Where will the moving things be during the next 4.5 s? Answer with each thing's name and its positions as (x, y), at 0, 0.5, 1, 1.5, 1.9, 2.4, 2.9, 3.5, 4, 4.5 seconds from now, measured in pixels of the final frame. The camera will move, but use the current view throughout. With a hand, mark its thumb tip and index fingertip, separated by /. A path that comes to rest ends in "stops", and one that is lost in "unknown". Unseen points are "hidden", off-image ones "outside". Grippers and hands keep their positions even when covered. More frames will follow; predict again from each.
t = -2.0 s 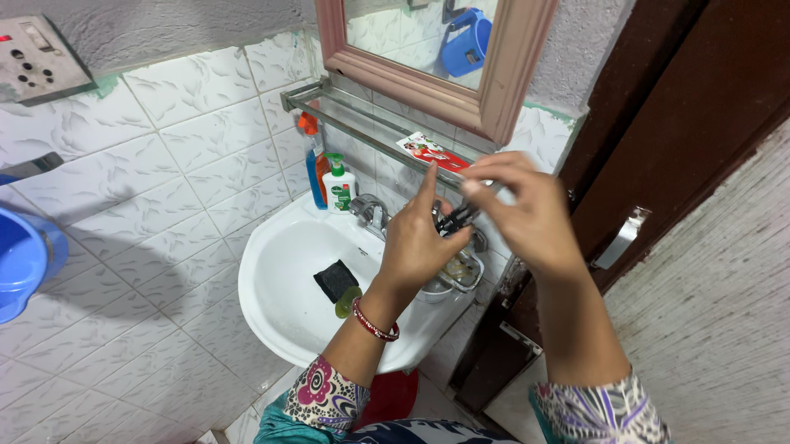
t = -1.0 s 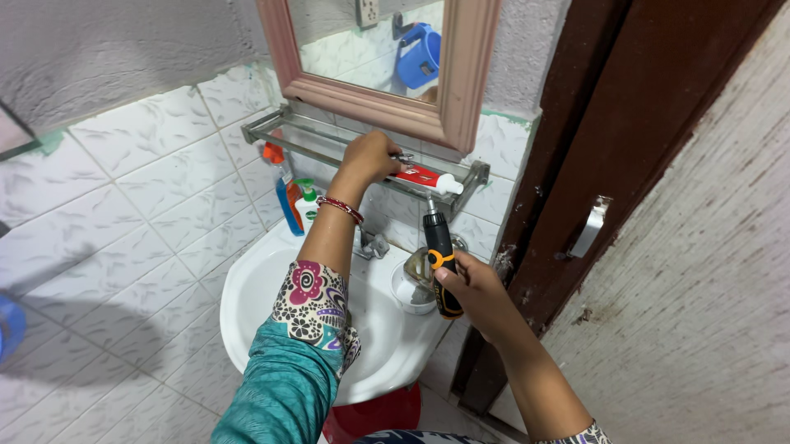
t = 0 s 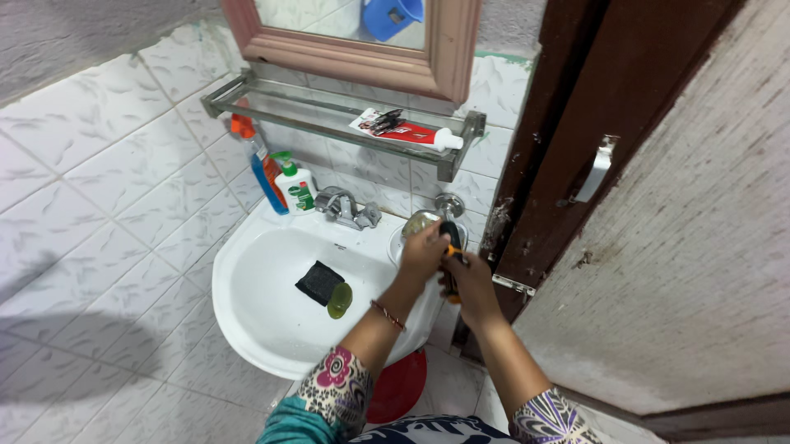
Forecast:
black and orange screwdriver: (452, 257) (451, 240) (446, 236) (443, 230) (443, 223) (439, 228) (444, 242) stops
left hand: (448, 237)/(443, 221) (457, 226)/(458, 222) (449, 224)/(455, 223) (445, 221)/(451, 224) (442, 218)/(448, 222) (446, 219)/(448, 223) (462, 221)/(451, 210) (449, 225)/(445, 219) stops
right hand: (446, 256)/(441, 258) (443, 243)/(449, 234) (436, 244)/(451, 240) (434, 243)/(463, 227) (436, 240)/(460, 226) (433, 239)/(442, 227) (449, 229)/(438, 226) (433, 241)/(432, 242) (440, 238)/(431, 242) (439, 239)/(430, 241)

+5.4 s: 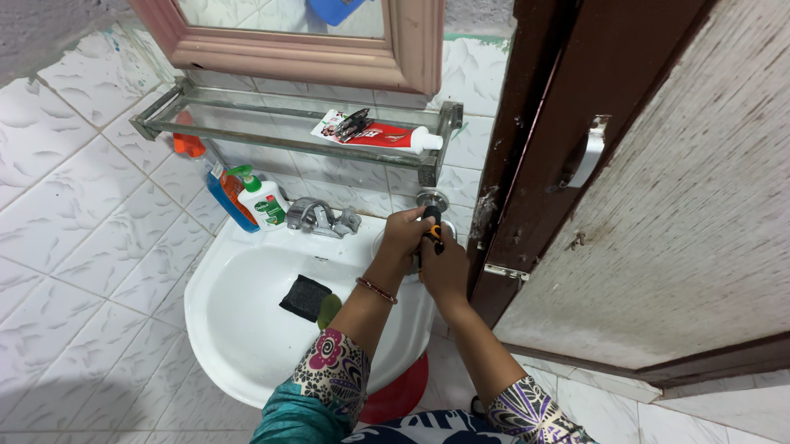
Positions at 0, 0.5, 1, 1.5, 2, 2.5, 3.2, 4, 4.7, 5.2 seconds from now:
black and orange screwdriver: (433, 234) (431, 245) (435, 232) (430, 226) (438, 234) (433, 231) (421, 245) (452, 248) (442, 244) (436, 232)
chrome soap dish: (415, 250) (415, 250) (415, 250) (415, 250) (415, 250) (415, 250) (416, 240) (418, 229) (415, 237) (416, 243)
left hand: (433, 218)/(433, 209) (441, 217)/(431, 216) (440, 212)/(433, 213) (442, 214)/(437, 224) (448, 218)/(428, 210) (439, 208)/(422, 203) (441, 217)/(428, 215) (405, 213)/(407, 224) (409, 209)/(396, 204) (438, 215)/(435, 215)
right hand: (425, 236)/(436, 226) (437, 238)/(431, 226) (414, 247)/(425, 234) (421, 243)/(436, 222) (426, 240)/(435, 229) (422, 229)/(418, 235) (432, 228)/(419, 229) (460, 244)/(451, 240) (441, 234)/(433, 241) (434, 233)/(426, 238)

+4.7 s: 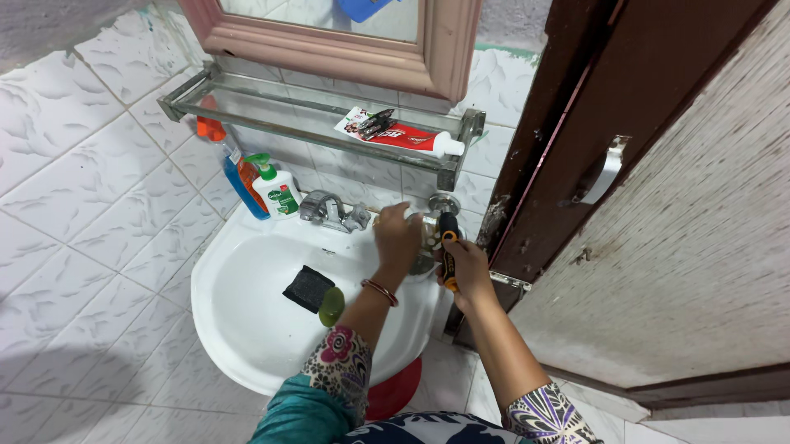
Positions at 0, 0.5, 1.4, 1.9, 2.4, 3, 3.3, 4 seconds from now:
black and orange screwdriver: (449, 249) (444, 237) (440, 234) (437, 237) (439, 243) (442, 237) (442, 232) (441, 231)
left hand: (418, 212)/(406, 206) (447, 220)/(444, 219) (451, 217)/(436, 228) (456, 216)/(437, 224) (457, 221)/(443, 211) (448, 209)/(446, 226) stops
right hand: (449, 240)/(440, 245) (442, 238)/(434, 242) (432, 253)/(460, 227) (424, 238)/(444, 228) (426, 238)/(427, 231) (432, 250)/(454, 232) (428, 247)/(459, 228) (428, 244)/(458, 228)

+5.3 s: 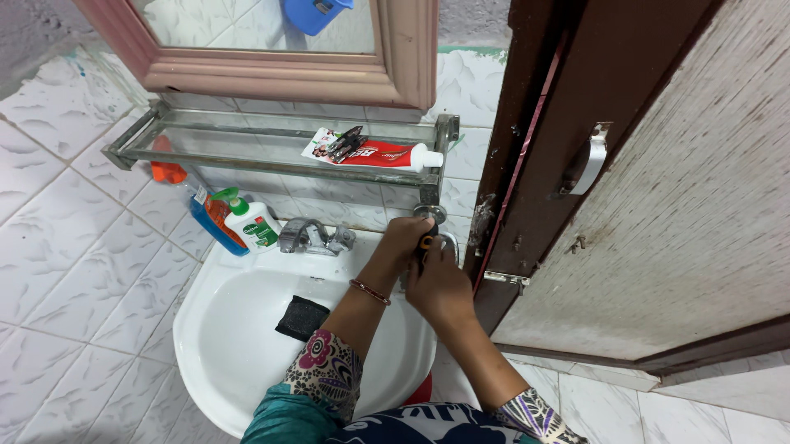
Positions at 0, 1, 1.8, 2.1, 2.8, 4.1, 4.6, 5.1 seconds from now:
black and orange screwdriver: (426, 244) (432, 254) (442, 259) (437, 256) (435, 249) stops
left hand: (430, 220)/(431, 229) (438, 219)/(435, 234) (443, 234)/(438, 242) (438, 229)/(439, 235) (430, 228)/(435, 233) (431, 226)/(436, 233) (428, 226)/(434, 230) (430, 241)/(432, 242)
right hand: (413, 261)/(441, 237) (430, 261)/(429, 246) (427, 271)/(438, 271) (428, 270)/(441, 263) (426, 266)/(452, 242) (427, 264)/(452, 240) (422, 261)/(443, 254) (425, 274)/(446, 256)

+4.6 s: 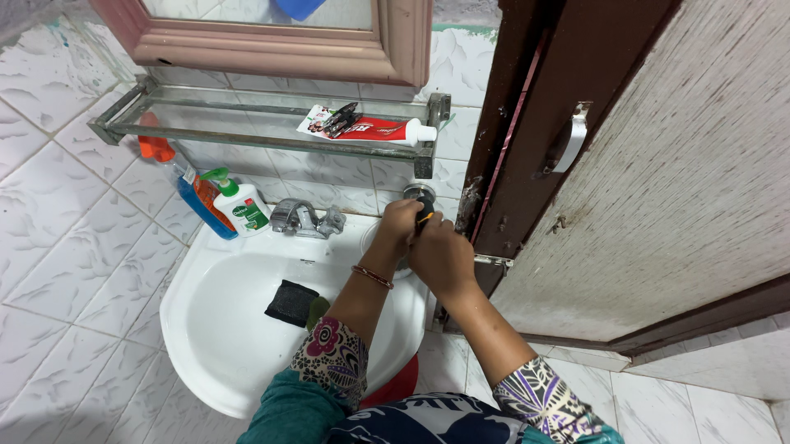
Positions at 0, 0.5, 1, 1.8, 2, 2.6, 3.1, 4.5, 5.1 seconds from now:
black and orange screwdriver: (423, 217) (423, 220) (422, 211) (426, 233) (428, 235) (426, 228) (418, 229) (429, 233) (424, 237)
left hand: (419, 203)/(425, 207) (421, 217)/(423, 218) (419, 196)/(423, 205) (433, 209)/(425, 213) (434, 216)/(423, 218) (429, 206)/(429, 213) (421, 200)/(424, 210) (439, 214)/(419, 199) (436, 217)/(417, 197)
right hand: (415, 234)/(435, 228) (418, 247)/(438, 229) (413, 220)/(432, 226) (426, 231)/(417, 241) (414, 241)/(430, 238) (422, 243)/(440, 216) (413, 238)/(430, 213) (416, 250)/(433, 233) (427, 236)/(412, 242)

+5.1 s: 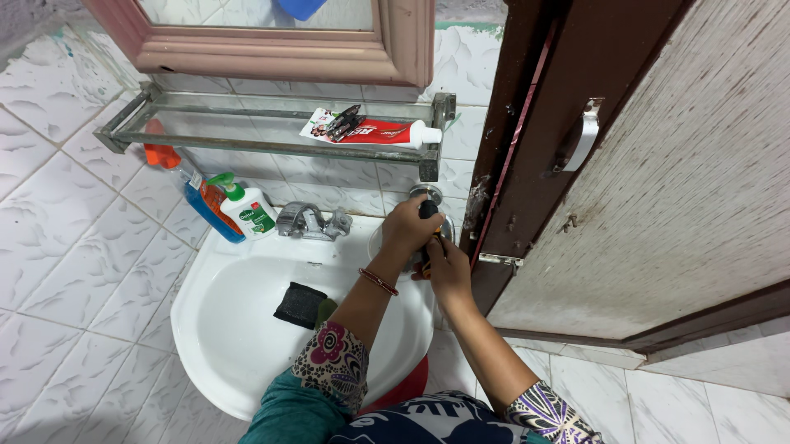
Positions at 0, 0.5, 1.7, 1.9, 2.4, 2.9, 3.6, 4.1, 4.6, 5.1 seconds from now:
black and orange screwdriver: (430, 238) (429, 239) (429, 238) (428, 237) (428, 236) (428, 237) (428, 232) (425, 237) (436, 233) (457, 244)
chrome soap dish: (411, 247) (411, 247) (411, 247) (411, 247) (411, 247) (411, 247) (411, 247) (411, 247) (411, 247) (423, 228)
left hand: (442, 217)/(423, 197) (440, 216)/(423, 197) (438, 215)/(423, 195) (437, 215)/(423, 196) (437, 212)/(423, 193) (438, 214)/(424, 194) (434, 209)/(423, 194) (434, 215)/(421, 199) (443, 210)/(429, 195) (404, 210)/(399, 202)
right hand: (433, 238)/(418, 244) (438, 238)/(421, 244) (438, 238)/(418, 241) (437, 238)/(418, 244) (436, 236)/(417, 243) (437, 235)/(417, 243) (419, 251)/(442, 223) (415, 247)/(440, 223) (423, 235)/(418, 239) (463, 244)/(452, 248)

